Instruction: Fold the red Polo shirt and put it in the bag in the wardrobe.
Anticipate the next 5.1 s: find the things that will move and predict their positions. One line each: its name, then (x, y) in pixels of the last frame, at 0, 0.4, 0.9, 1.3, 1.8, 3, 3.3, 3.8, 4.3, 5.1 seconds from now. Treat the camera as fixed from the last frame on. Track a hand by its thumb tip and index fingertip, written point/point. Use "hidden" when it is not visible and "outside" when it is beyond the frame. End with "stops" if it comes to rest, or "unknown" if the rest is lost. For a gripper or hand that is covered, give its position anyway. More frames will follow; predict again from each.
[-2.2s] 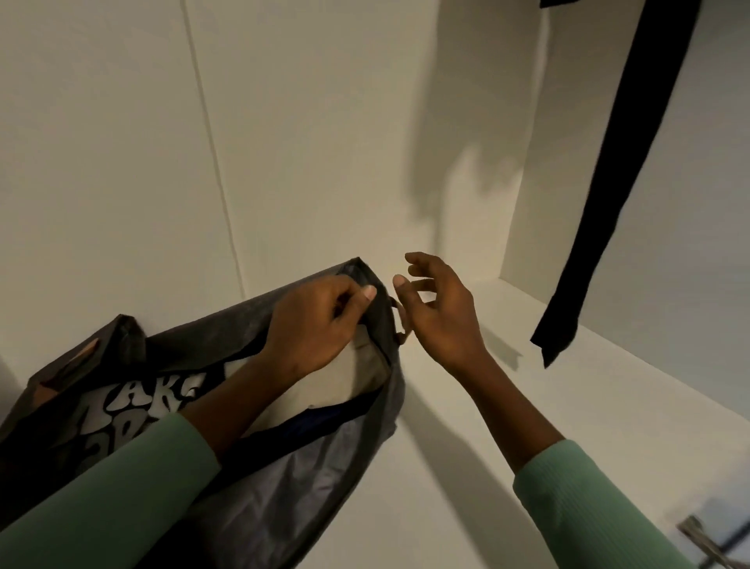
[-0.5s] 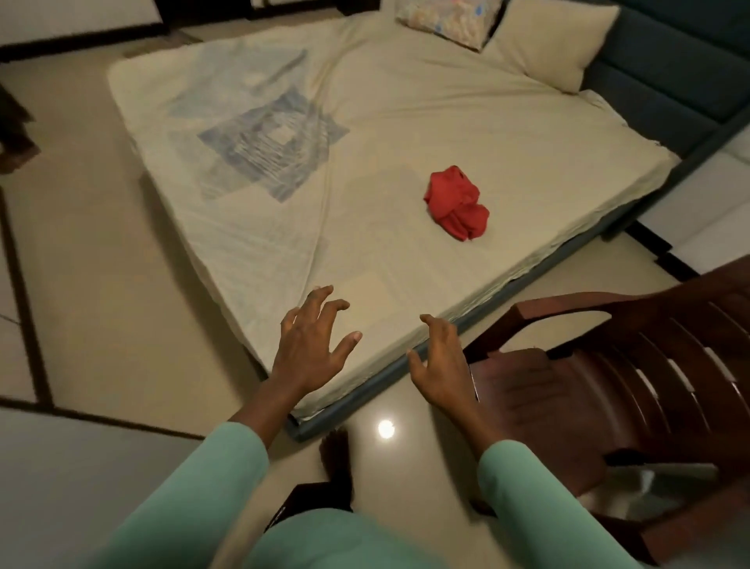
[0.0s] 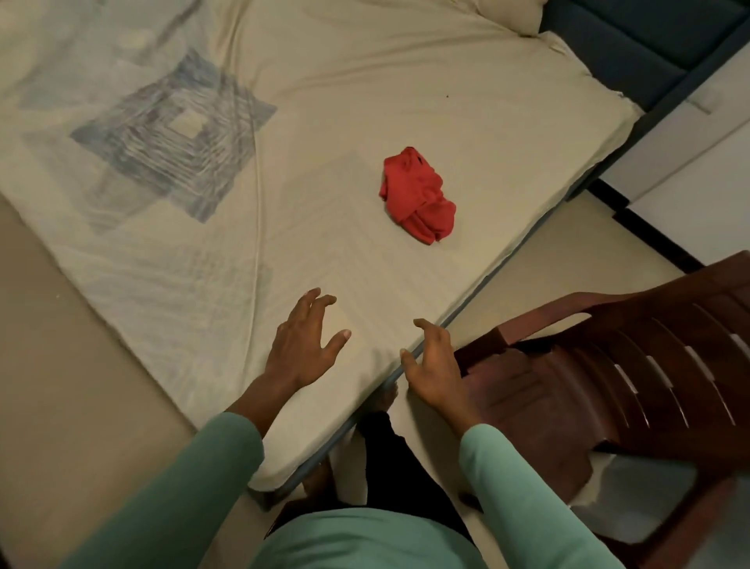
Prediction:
red polo shirt: (416, 196) (416, 196) (416, 196) (419, 182) (388, 160) (264, 270) (227, 264) (264, 248) (288, 237) (194, 148)
left hand: (348, 327)/(334, 297) (395, 244)/(385, 227) (409, 206)/(419, 181) (417, 184)/(414, 177) (370, 93)/(360, 101) (135, 121)/(134, 164) outside/(18, 151) (128, 293)/(65, 301) (24, 217)/outside outside
right hand: (403, 349)/(415, 321) (425, 251)/(426, 241) (418, 204)/(423, 200) (423, 188)/(426, 185) (398, 137)/(398, 131) (292, 192)/(262, 179) (314, 209)/(305, 217) (411, 69)/(397, 62) (452, 73)/(446, 76) outside

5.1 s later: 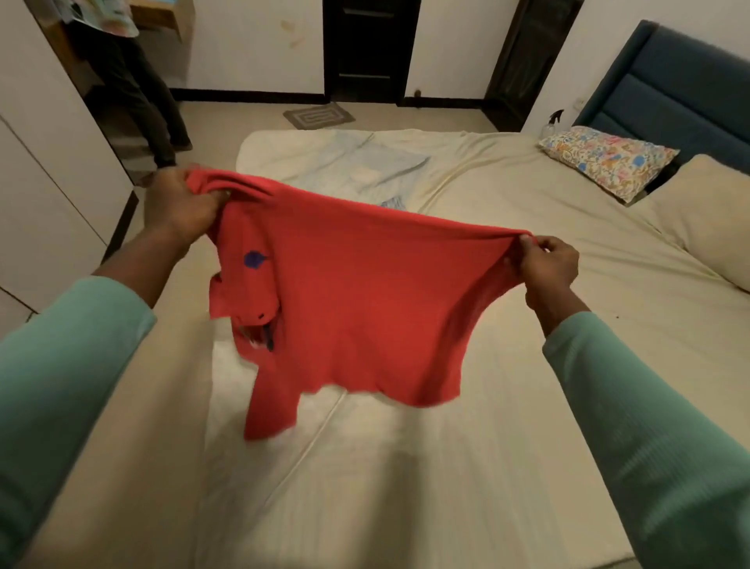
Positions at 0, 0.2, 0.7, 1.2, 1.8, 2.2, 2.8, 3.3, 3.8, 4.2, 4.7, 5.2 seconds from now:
red polo shirt: (352, 296) (353, 234) (354, 368) (342, 447) (347, 445) (358, 445) (355, 421) (347, 430) (345, 432) (350, 436) (338, 438) (343, 443)
left hand: (231, 192)/(224, 181) (211, 169)/(197, 144) (237, 432)/(234, 423) outside (331, 531)/(315, 528) (342, 363)/(341, 346) (346, 339)/(343, 336) (290, 318)/(275, 320) (280, 331)/(270, 329) (267, 334)/(269, 331) (241, 359)/(256, 368) (293, 389)/(288, 377)
right hand: (527, 237)/(521, 245) (532, 222)/(533, 216) (473, 437)/(473, 438) (483, 566)/(488, 554) (471, 520)/(493, 505) (450, 381)/(458, 357) (462, 355)/(472, 350) (317, 316)/(329, 308) (313, 318)/(331, 311) (330, 330)/(327, 330) (332, 364)/(326, 379) (334, 398)/(333, 388)

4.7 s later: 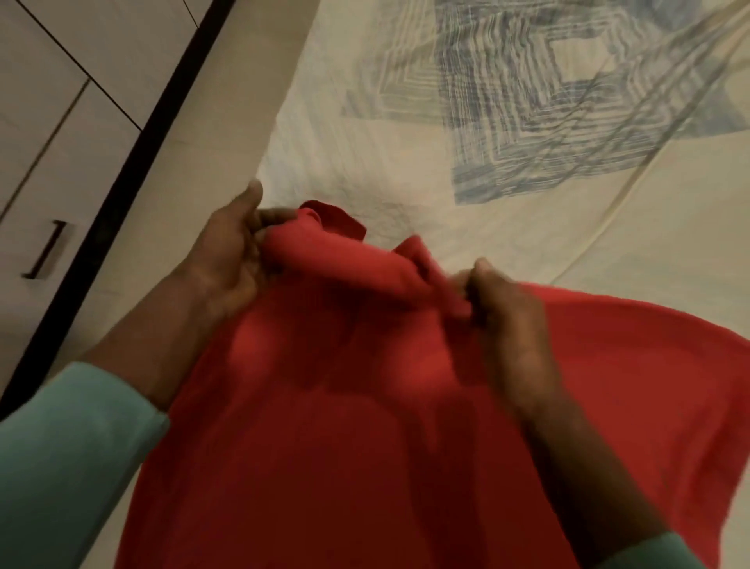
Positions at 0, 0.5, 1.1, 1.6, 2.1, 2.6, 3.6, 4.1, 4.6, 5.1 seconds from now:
red polo shirt: (422, 440) (429, 449) (415, 441) (423, 447) (440, 461) (448, 481) (479, 470) (473, 480) (455, 467) (423, 447)
left hand: (274, 199)/(297, 229) (358, 296)/(354, 269) (501, 348)/(514, 324) (471, 355)/(514, 313) (441, 364)/(484, 343) (523, 411)/(506, 392) (656, 419)/(663, 386) (614, 449)/(641, 443) (605, 375)/(575, 363) (537, 358)/(502, 339)
right hand: (458, 275)/(434, 302) (437, 346)/(440, 323) (723, 323)/(710, 342) outside outside outside outside outside outside/(740, 446) (614, 416)/(649, 394)

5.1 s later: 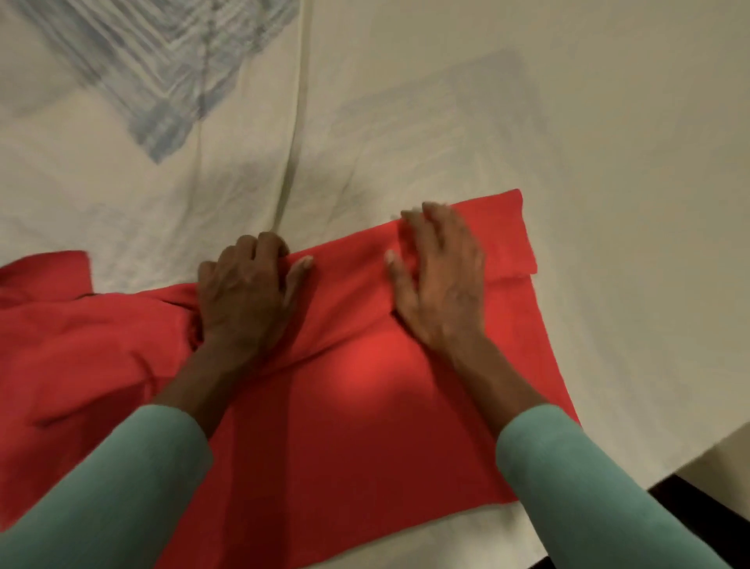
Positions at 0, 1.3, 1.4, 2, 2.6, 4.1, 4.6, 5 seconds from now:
red polo shirt: (264, 405) (252, 415) (254, 413) (257, 412) (251, 417) (203, 431) (203, 435) (184, 451)
left hand: (310, 257)/(281, 261) (202, 331)/(191, 310) (215, 286)/(202, 265) (228, 260)/(208, 258) (13, 365)/outside outside (39, 485)/(11, 485) outside/(3, 492)
right hand: (395, 257)/(413, 217) (389, 304)/(400, 234) (387, 304)/(398, 235) (392, 251)/(436, 217) (142, 348)/(154, 291) (78, 383)/(69, 344) (130, 486)/(59, 421) (105, 462)/(64, 425)

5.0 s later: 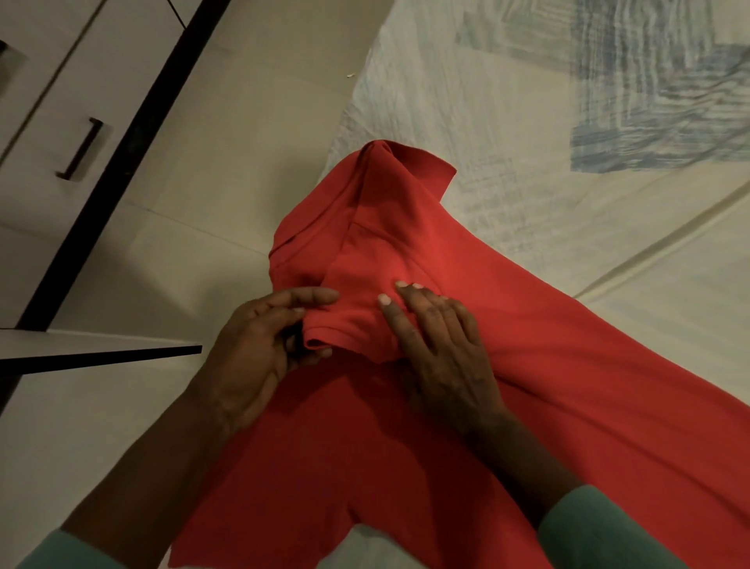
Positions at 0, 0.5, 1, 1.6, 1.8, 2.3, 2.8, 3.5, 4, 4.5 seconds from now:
red polo shirt: (469, 405) (470, 403) (472, 404) (475, 409) (476, 407) (482, 417) (491, 445) (521, 487) (525, 409) (538, 406)
left hand: (300, 315)/(333, 299) (372, 215)/(373, 210) (370, 257)/(352, 240) (368, 263)/(348, 242) (366, 264)/(349, 243) (382, 316)/(368, 280) (385, 546)/(422, 486) outside/(411, 537) (465, 370)/(493, 367) (388, 404)/(427, 371)
right hand: (393, 345)/(389, 292) (460, 249)/(455, 244) (443, 290)/(464, 231) (477, 309)/(509, 263) (474, 314)/(513, 267) (480, 356)/(500, 318) outside outside outside (556, 482)/(578, 445)

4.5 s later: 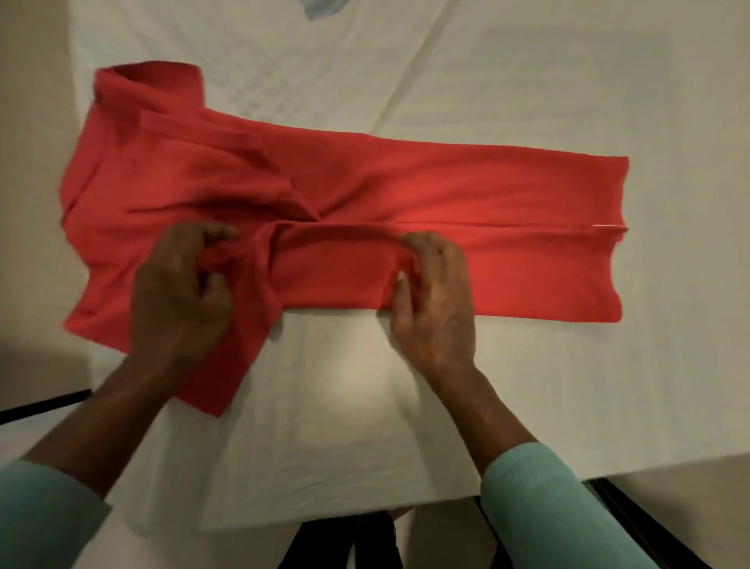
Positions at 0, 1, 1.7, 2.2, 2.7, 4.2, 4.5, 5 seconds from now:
red polo shirt: (340, 223) (318, 210) (306, 208) (315, 214) (308, 213) (321, 208) (299, 196) (277, 203)
left hand: (207, 287)/(227, 242) (101, 232)/(107, 245) (88, 200)/(92, 240) (97, 184)/(121, 226) (102, 189)/(55, 156) (393, 235)/(399, 186) (384, 229)/(392, 182) (380, 227)/(385, 186)
right hand: (394, 280)/(395, 240) (260, 185)/(247, 198) (237, 191)/(235, 176) (239, 211)/(229, 193) (220, 225)/(247, 168) (618, 191)/(614, 214) (466, 167)/(492, 151) (412, 284)/(434, 223)

